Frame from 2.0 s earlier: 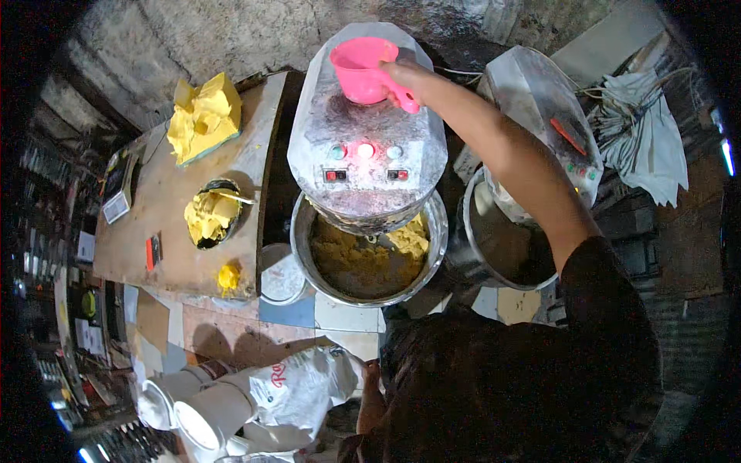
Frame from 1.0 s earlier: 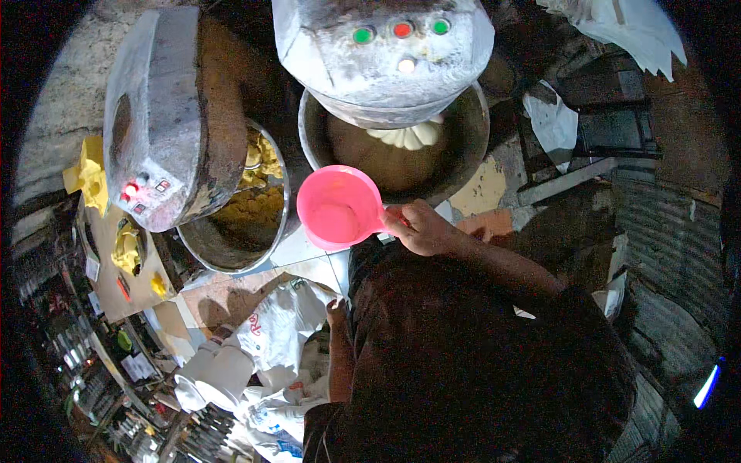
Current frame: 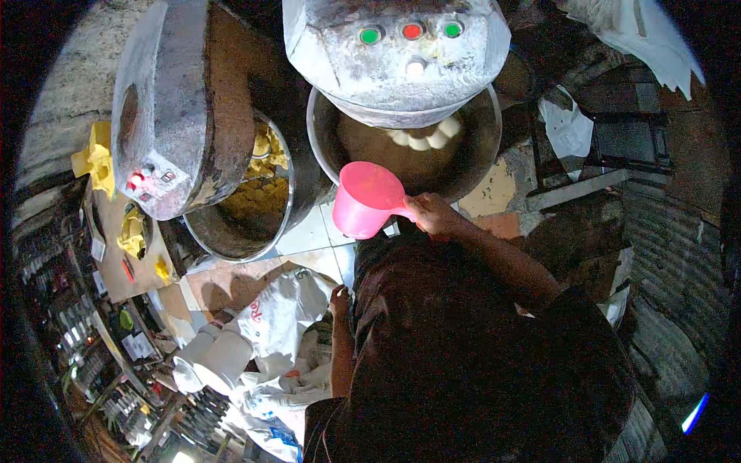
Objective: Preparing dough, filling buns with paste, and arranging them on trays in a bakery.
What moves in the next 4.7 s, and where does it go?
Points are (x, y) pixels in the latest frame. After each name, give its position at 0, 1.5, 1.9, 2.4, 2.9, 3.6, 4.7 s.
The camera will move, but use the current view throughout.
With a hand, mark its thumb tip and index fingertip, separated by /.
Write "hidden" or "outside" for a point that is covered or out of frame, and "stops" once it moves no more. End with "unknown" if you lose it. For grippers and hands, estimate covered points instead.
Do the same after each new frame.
pink plastic water dipper: (368, 200) (368, 203) (367, 205) (356, 211) (358, 209) (354, 214) (353, 216)
right hand: (405, 209)/(399, 210) (399, 203)/(409, 230) (398, 205)/(396, 226) (398, 203)/(399, 228) (396, 203)/(408, 229) stops

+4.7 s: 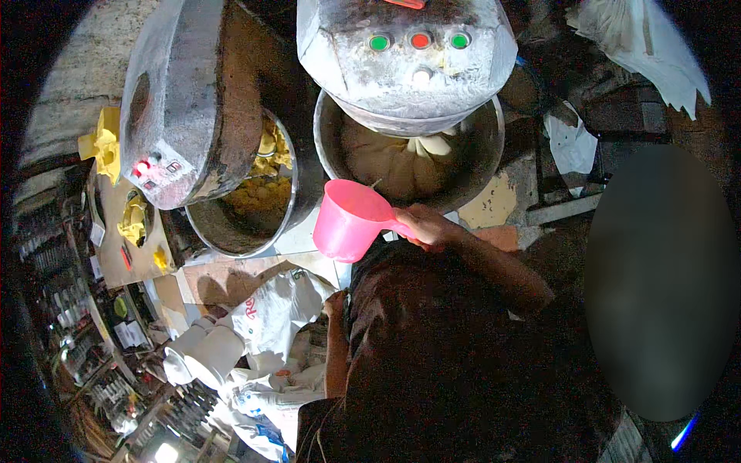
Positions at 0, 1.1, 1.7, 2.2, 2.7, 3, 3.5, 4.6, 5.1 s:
pink plastic water dipper: (351, 220) (373, 201) (360, 206) (363, 191) (338, 206) (372, 163) (104, 121) stops
right hand: (393, 210)/(410, 239) (417, 183)/(422, 204) (401, 187)/(412, 206) (408, 177)/(415, 194) (392, 192)/(393, 216) (404, 173)/(404, 198) (123, 89)/(133, 94) (128, 267)/(127, 253) (128, 248)/(125, 247)

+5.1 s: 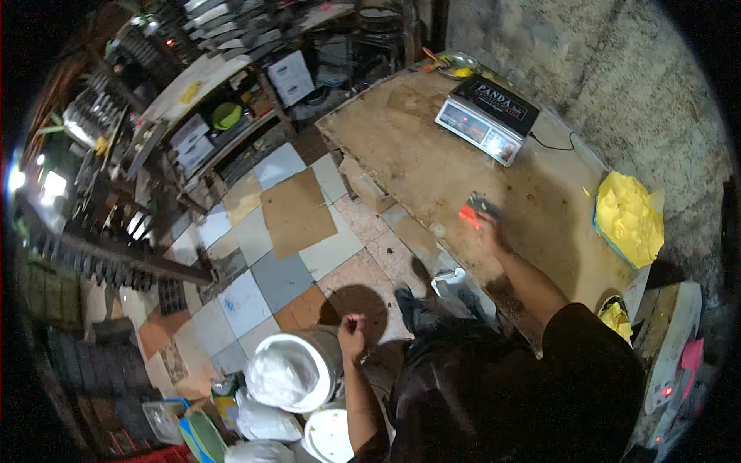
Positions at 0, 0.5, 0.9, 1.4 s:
orange-handled dough scraper: (477, 212) (469, 168) (475, 157) (475, 157)
left hand: (358, 321)/(357, 322) (325, 197)/(322, 199) (351, 111)/(354, 113) (416, 46)/(412, 43)
right hand: (475, 222)/(470, 213) (471, 178)/(474, 168) (454, 146)/(459, 138) (419, 93)/(424, 91)

